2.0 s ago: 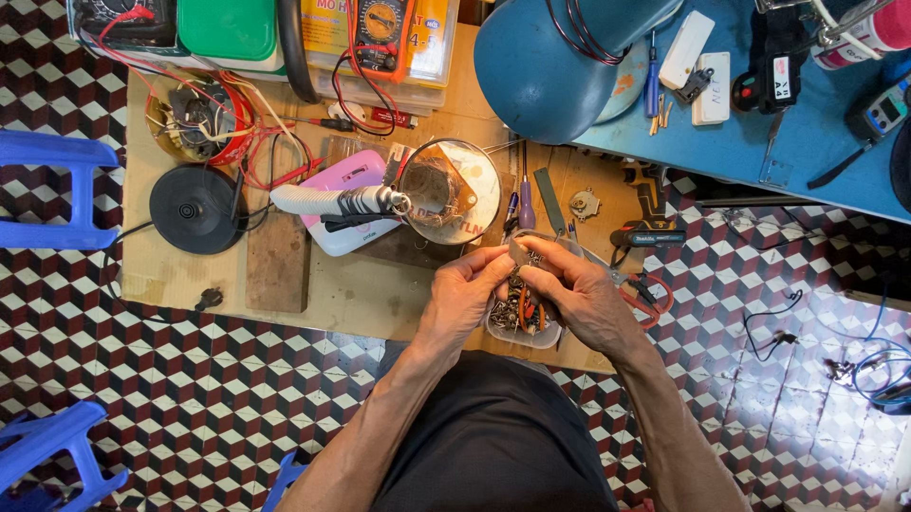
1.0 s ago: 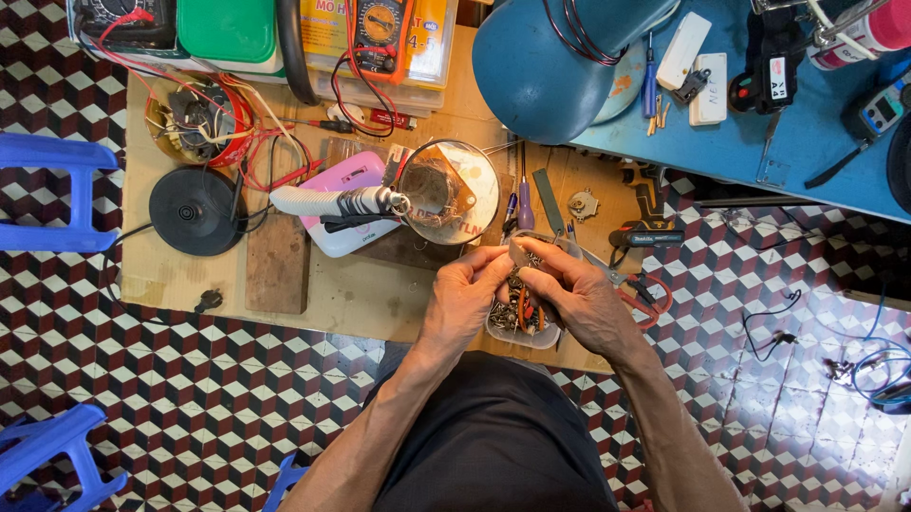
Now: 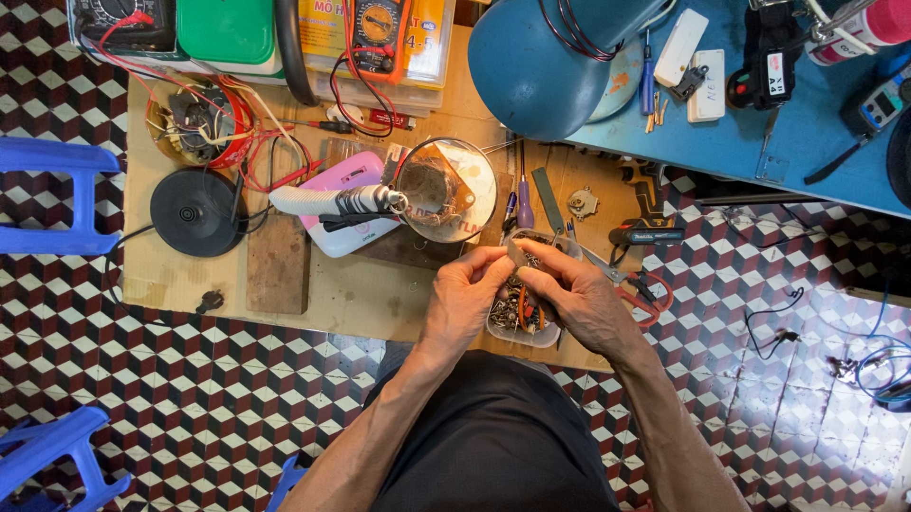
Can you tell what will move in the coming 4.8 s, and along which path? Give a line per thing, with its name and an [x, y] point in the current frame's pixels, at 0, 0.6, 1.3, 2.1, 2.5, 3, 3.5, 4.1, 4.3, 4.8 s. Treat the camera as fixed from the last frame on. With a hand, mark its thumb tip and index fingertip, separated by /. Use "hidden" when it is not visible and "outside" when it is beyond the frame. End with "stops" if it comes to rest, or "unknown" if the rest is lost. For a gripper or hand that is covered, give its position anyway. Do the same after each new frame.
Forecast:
thin wooden stick: hidden [507, 262] [515, 332] [355, 327] [275, 294] [298, 275] [271, 250] [256, 253] [257, 254] [256, 244]
green-handled knife: [538, 286] [581, 307] [611, 284] stops
small motor with tangled wires: [196, 121] [196, 121] [196, 121] [196, 121] [196, 121] [196, 121] [189, 117] [165, 112] [161, 118] [99, 100]
left hand: [509, 262]/[517, 255] [494, 256]/[503, 253] [481, 284]/[484, 286] [310, 302]/[335, 303] [178, 198]/[196, 199] [244, 151]/[233, 134] [227, 163]/[216, 155] [222, 162]/[223, 150] [241, 165]/[226, 153] [221, 131]/[233, 130]
right hand: [528, 275]/[518, 245] [563, 260]/[550, 244] [554, 303]/[542, 296] [355, 322]/[353, 341] [279, 301]/[281, 318] [297, 284]/[298, 295] [269, 259]/[274, 274] [255, 261]/[258, 276] [257, 262]/[261, 281] [253, 254]/[260, 256]

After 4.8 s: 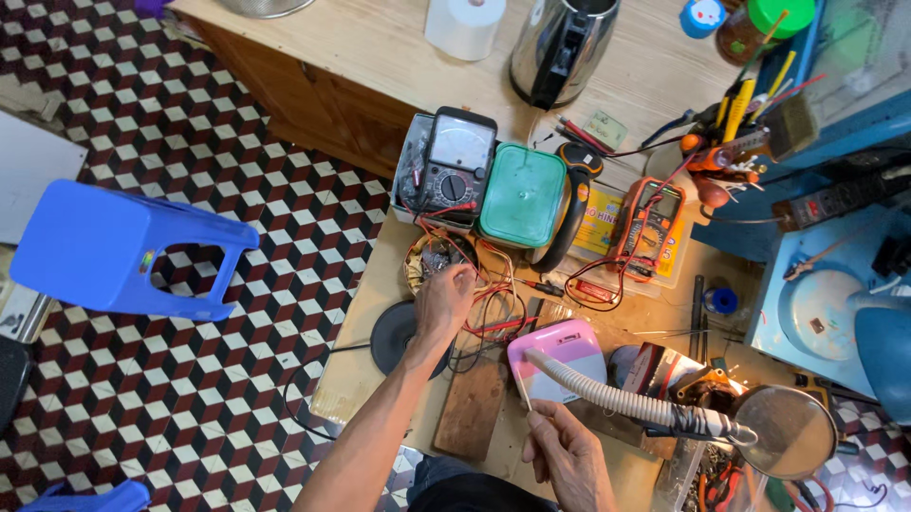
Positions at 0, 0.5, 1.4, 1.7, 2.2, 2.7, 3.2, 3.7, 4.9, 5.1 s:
thin wooden stick: [528, 404] [532, 366] [521, 190] [509, 139] [528, 129] [541, 150] [505, 128] [531, 106] [556, 93] [570, 87]
small motor with tangled wires: [441, 260] [423, 234] stops
left hand: [472, 275]/[467, 268] [524, 195]/[519, 180] [481, 237]/[471, 230] [482, 234]/[480, 229] [421, 201]/[410, 191] [489, 188]/[482, 182] [482, 231]/[481, 227] [491, 212]/[496, 229] [516, 202]/[488, 206] [508, 205]/[494, 197]
right hand: [537, 418]/[523, 414] [536, 372]/[525, 370] [513, 194]/[508, 201] [510, 145]/[508, 138] [515, 138]/[509, 147] [535, 157]/[532, 154] [506, 136]/[507, 139] [524, 117]/[518, 133] [548, 106]/[542, 132] [560, 101]/[556, 130]

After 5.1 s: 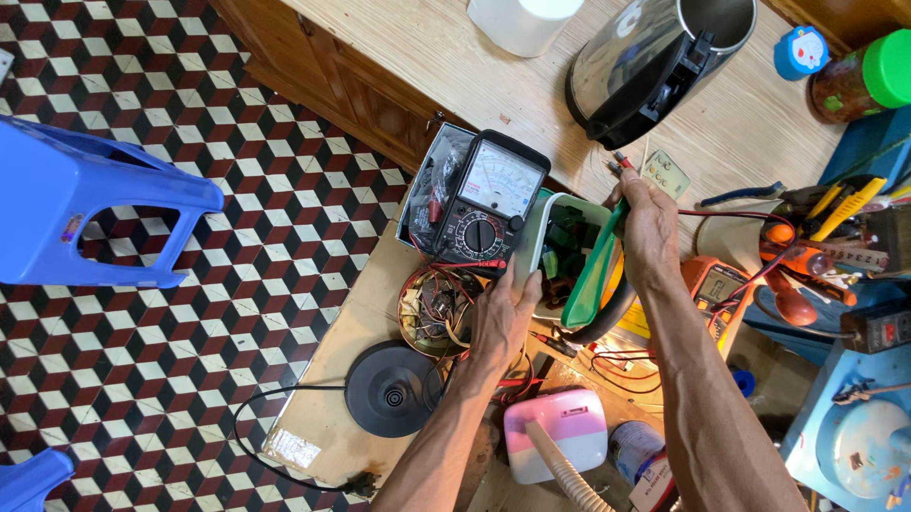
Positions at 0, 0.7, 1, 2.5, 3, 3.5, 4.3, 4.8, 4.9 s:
thin wooden stick: [642, 161] [614, 223] [621, 358] [492, 302] [453, 356] [496, 299] hidden hidden hidden
plastic box with green lid: [567, 256] [564, 268] [543, 289] [352, 384] [346, 384] [338, 388] [355, 359] [518, 319] [525, 307]
plastic box with green lid: hidden hidden [553, 264] [553, 264] [553, 264] [533, 254] [589, 389] outside outside
green plastic lid: hidden hidden [553, 263] [553, 263] [553, 263] [539, 256] [694, 483] outside outside
left hand: [538, 276]/[519, 250] [557, 299]/[522, 259] [519, 315]/[495, 278] [307, 396]/[307, 370] [300, 395]/[300, 370] [287, 400]/[290, 370] [313, 363]/[308, 333] [479, 327]/[472, 301] [491, 312]/[478, 286]
right hand: [626, 173]/[611, 203] [605, 229]/[586, 221] [607, 345]/[586, 329] [476, 294]/[476, 309] [442, 361]/[453, 373] [495, 269]/[489, 282] [510, 389]/[499, 411] outside outside

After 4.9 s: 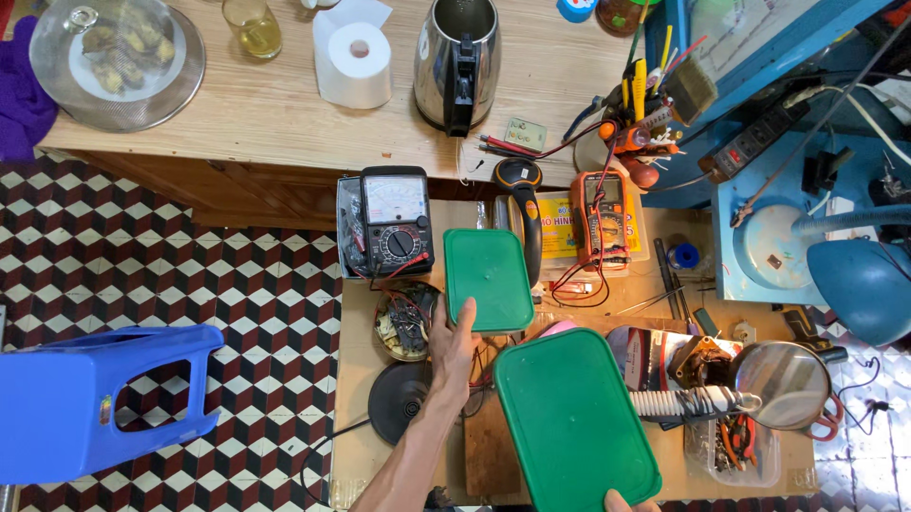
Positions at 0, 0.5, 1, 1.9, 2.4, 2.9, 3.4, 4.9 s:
thin wooden stick: hidden hidden outside [669, 443] [663, 463] [669, 460] hidden [815, 471]
plastic box with green lid: [488, 280] [462, 232] stops
plastic box with green lid: [576, 422] [521, 468] [599, 511] [686, 503] [663, 475] [648, 466] [630, 468] [630, 468]
green plastic lid: [576, 422] [519, 469] [595, 509] [668, 493] [665, 473] [639, 479] [591, 484] [602, 470]
left hand: [469, 299]/[457, 288] [444, 254]/[426, 245] [435, 277]/[411, 262] [613, 503]/[647, 438] [653, 494]/[649, 413] outside/[604, 424] outside/[557, 437] [747, 423]/[742, 414]
right hand: [585, 468]/[583, 475] outside outside [665, 441]/[651, 442] [654, 455]/[639, 463] [662, 458]/[642, 454] [614, 442]/[619, 435] [826, 496]/[806, 473]

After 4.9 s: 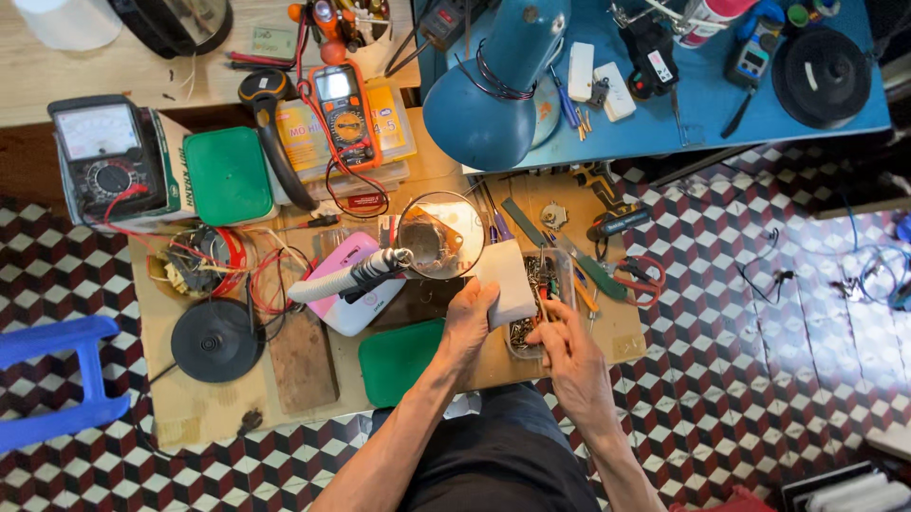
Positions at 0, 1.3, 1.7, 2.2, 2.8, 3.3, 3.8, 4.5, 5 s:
thin wooden stick: [544, 310] [578, 156] [579, 155] [578, 151] [578, 151] [579, 150] [583, 158] [578, 160] [575, 148]
piece of pale sandpaper: [504, 282] [560, 171] stops
left hand: [496, 283]/[507, 279] [558, 164]/[560, 179] [555, 153]/[564, 173] [560, 151]/[566, 171] [555, 152]/[562, 172] [558, 153]/[564, 174] stops
right hand: [548, 329]/[543, 315] [592, 175]/[586, 163] [593, 179]/[589, 161] [591, 176]/[586, 161] [594, 182]/[587, 162] [594, 183]/[588, 160] [592, 187]/[587, 162] [592, 192]/[585, 165] [593, 191]/[583, 156]

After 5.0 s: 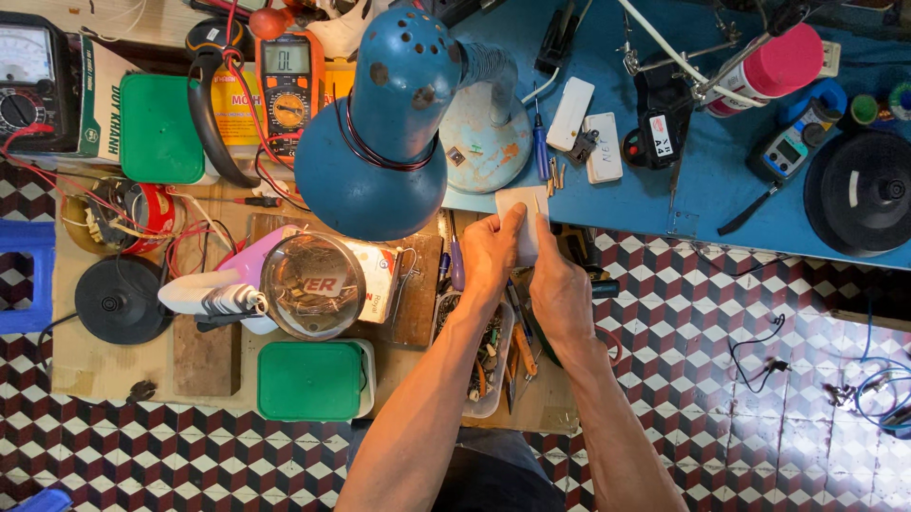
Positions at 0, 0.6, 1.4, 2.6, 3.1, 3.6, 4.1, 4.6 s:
thin wooden stick: [539, 210] [540, 239] [537, 217] [542, 221] [538, 224] [537, 221] [536, 215] [536, 212]
right hand: [545, 266]/[545, 223] [547, 255]/[540, 230] [549, 250]/[542, 226] stops

